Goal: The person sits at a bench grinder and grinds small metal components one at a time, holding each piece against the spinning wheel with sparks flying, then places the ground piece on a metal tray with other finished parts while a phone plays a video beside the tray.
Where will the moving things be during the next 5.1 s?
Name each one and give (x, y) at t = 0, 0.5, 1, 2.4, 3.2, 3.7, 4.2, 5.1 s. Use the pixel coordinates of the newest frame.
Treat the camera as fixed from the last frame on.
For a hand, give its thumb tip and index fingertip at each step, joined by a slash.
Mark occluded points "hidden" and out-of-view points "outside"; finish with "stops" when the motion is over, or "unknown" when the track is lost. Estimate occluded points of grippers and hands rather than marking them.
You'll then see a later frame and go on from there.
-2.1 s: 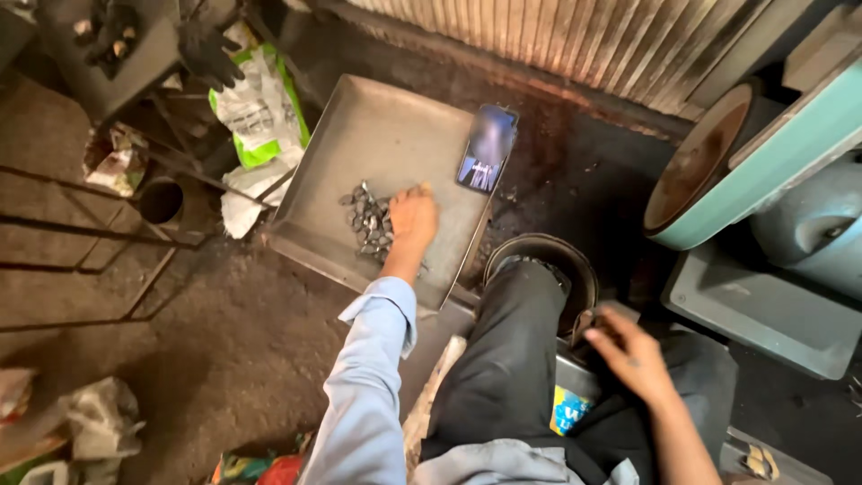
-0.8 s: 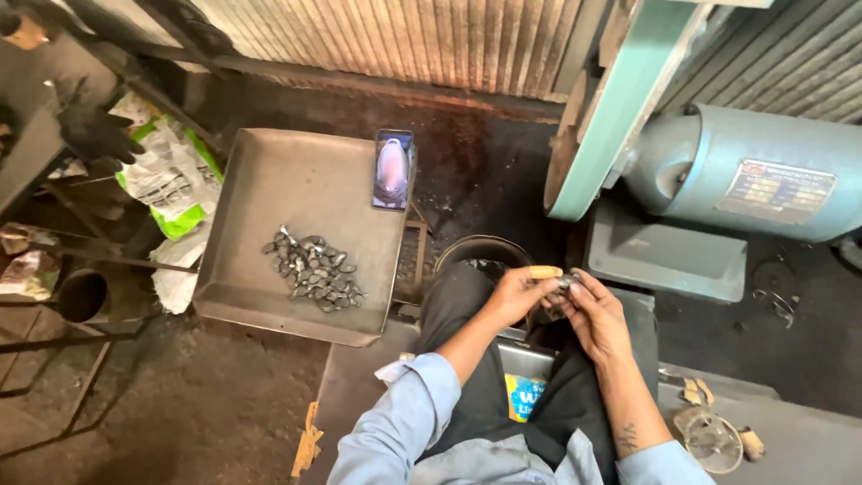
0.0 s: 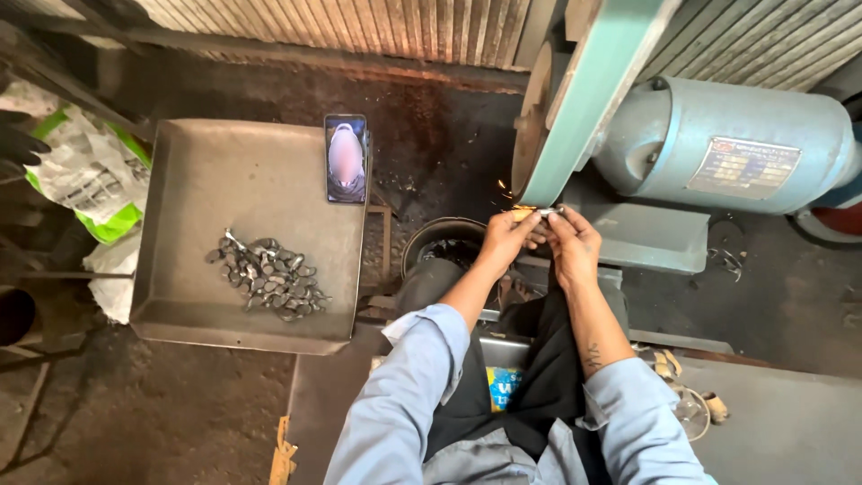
left hand: (538, 214)/(545, 214) (536, 216)/(539, 208) (329, 261)/(330, 253) (506, 285)/(508, 264) (506, 297)/(506, 289) (503, 300)/(505, 290) stops
right hand: (555, 215)/(557, 202) (554, 220)/(559, 205) (485, 336)/(484, 304) (507, 287)/(514, 268) (503, 300)/(509, 278) stops

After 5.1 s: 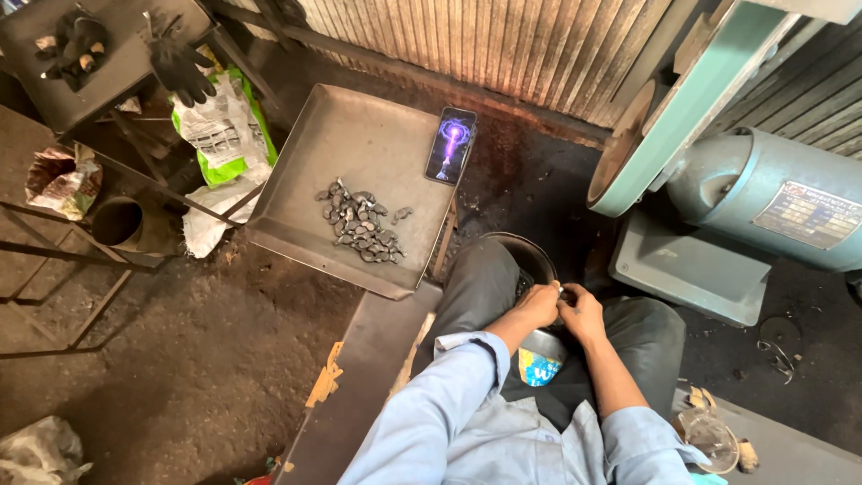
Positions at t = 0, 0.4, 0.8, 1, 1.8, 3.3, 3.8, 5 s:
small metal piece: (563, 292) (562, 293) (561, 295) (561, 293) (562, 292) (593, 272) (613, 238) hidden
left hand: (554, 301)/(556, 291) (552, 302)/(554, 291) (552, 302)/(554, 291) (551, 302)/(554, 290) (553, 300)/(554, 288) (592, 279)/(592, 271) (602, 242)/(607, 241) (414, 208)/(417, 201)
right hand: (555, 297)/(562, 282) (554, 298)/(561, 281) (554, 298)/(560, 282) (554, 298)/(560, 282) (554, 298)/(560, 282) (604, 276)/(604, 264) (619, 245)/(625, 237) (567, 299)/(573, 278)

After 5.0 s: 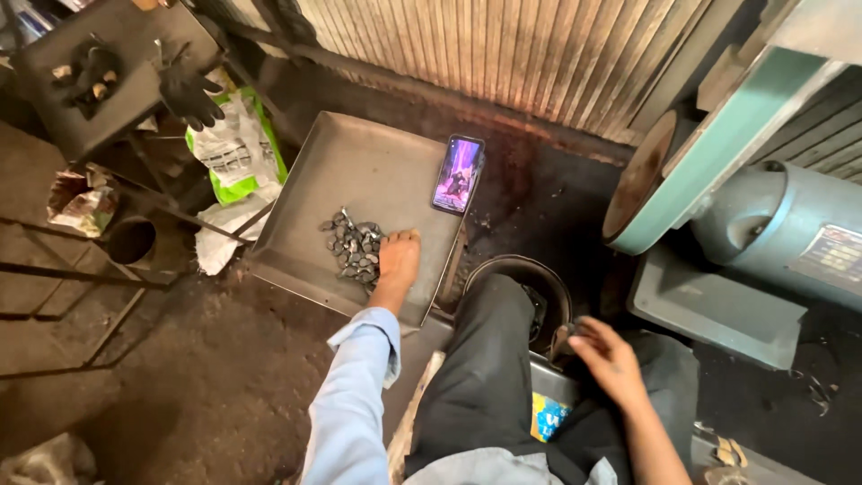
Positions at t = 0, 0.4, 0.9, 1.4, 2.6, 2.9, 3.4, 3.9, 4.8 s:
small metal piece: hidden (577, 292) (609, 320) (610, 315) (614, 301) (629, 268) (638, 268) hidden hidden
left hand: (412, 242)/(415, 234) (564, 288)/(562, 269) (599, 324)/(602, 313) (600, 320)/(603, 312) (605, 304)/(609, 301) (620, 270)/(626, 270) (634, 265)/(639, 265) (395, 242)/(398, 236) (600, 322)/(605, 311)
right hand: (573, 342)/(580, 318) (573, 336)/(593, 307) (622, 326)/(619, 308) (616, 323)/(617, 307) (623, 312)/(628, 295) (635, 275)/(639, 262) (641, 274)/(641, 261) (575, 341)/(580, 316) (623, 332)/(625, 315)

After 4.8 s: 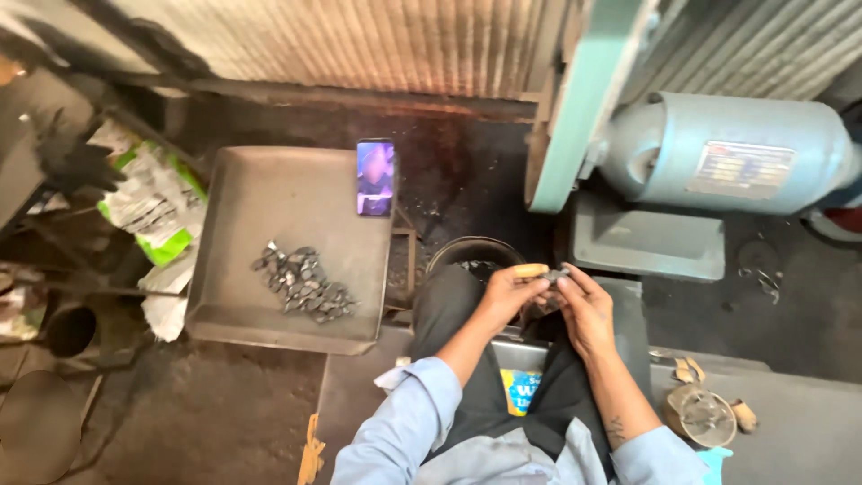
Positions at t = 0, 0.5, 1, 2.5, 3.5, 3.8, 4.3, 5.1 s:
small metal piece: (555, 275) (561, 224) (572, 222) hidden hidden hidden hidden hidden
small metal piece: hidden hidden hidden (502, 280) (559, 260) (564, 230) (569, 223) hidden
left hand: (542, 283)/(546, 271) (549, 229)/(556, 228) (561, 224)/(566, 223) (492, 275)/(500, 260) (545, 266)/(548, 255) (553, 235)/(557, 232) (562, 223)/(568, 222) (356, 236)/(359, 228)
right hand: (565, 286)/(564, 269) (566, 230)/(567, 220) (574, 231)/(576, 219) (530, 292)/(524, 275) (565, 269)/(567, 251) (569, 237)/(572, 221) (572, 227)/(571, 213) (504, 337)/(501, 306)

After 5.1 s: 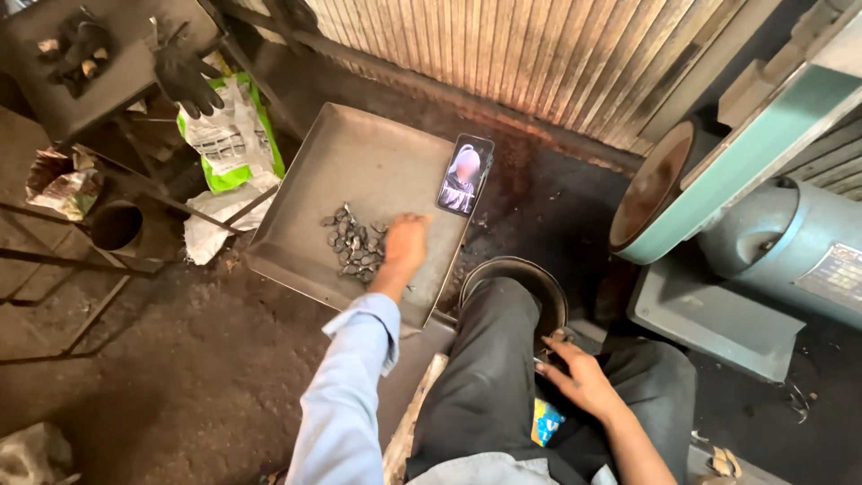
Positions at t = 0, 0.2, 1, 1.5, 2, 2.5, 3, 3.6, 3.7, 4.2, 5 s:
small metal piece: hidden (526, 281) (611, 324) (626, 296) (635, 279) hidden hidden hidden hidden hidden hidden
small metal piece: hidden (383, 230) (383, 230) (383, 230) (383, 230) (383, 230) (478, 270) (614, 327) (612, 325) (630, 284) (616, 289)
left hand: (424, 225)/(427, 219) (515, 275)/(526, 267) (603, 325)/(605, 318) (614, 297)/(618, 295) (625, 278)/(630, 279) (478, 243)/(479, 238) (450, 235)/(448, 231) (601, 327)/(597, 304) (600, 329)/(599, 318) (616, 286)/(620, 284) (587, 281)/(582, 264)
right hand: (541, 368)/(546, 337) (559, 338)/(571, 313) (614, 336)/(616, 318) (634, 305)/(637, 291) (641, 284)/(639, 276) (619, 330)/(625, 312) (549, 354)/(554, 328) (621, 331)/(625, 313) (621, 331)/(621, 312) (633, 293)/(640, 277) (627, 308)/(648, 291)

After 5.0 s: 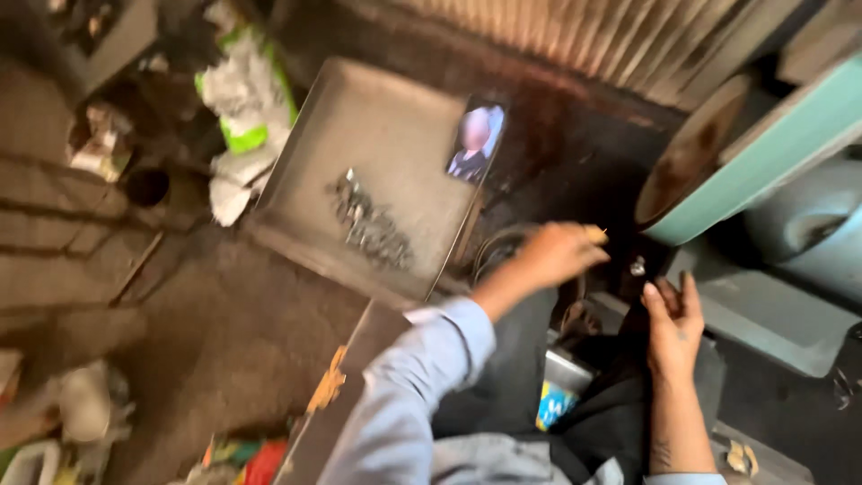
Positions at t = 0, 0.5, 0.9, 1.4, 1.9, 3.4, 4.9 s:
small metal piece: hidden hidden (592, 306) (623, 300) (647, 274) hidden hidden
small metal piece: hidden hidden (416, 207) (416, 207) (416, 207) (416, 207) (659, 263)
left hand: (603, 258)/(600, 238) (400, 198)/(406, 188) (584, 296)/(602, 288) (614, 304)/(616, 287) (635, 273)/(641, 272) (502, 218)/(504, 205) (641, 262)/(647, 262)
right hand: (648, 288)/(675, 270) (549, 350)/(556, 315) (605, 314)/(609, 288) (635, 303)/(630, 287) (652, 286)/(662, 269) (633, 304)/(645, 285) (658, 272)/(671, 256)

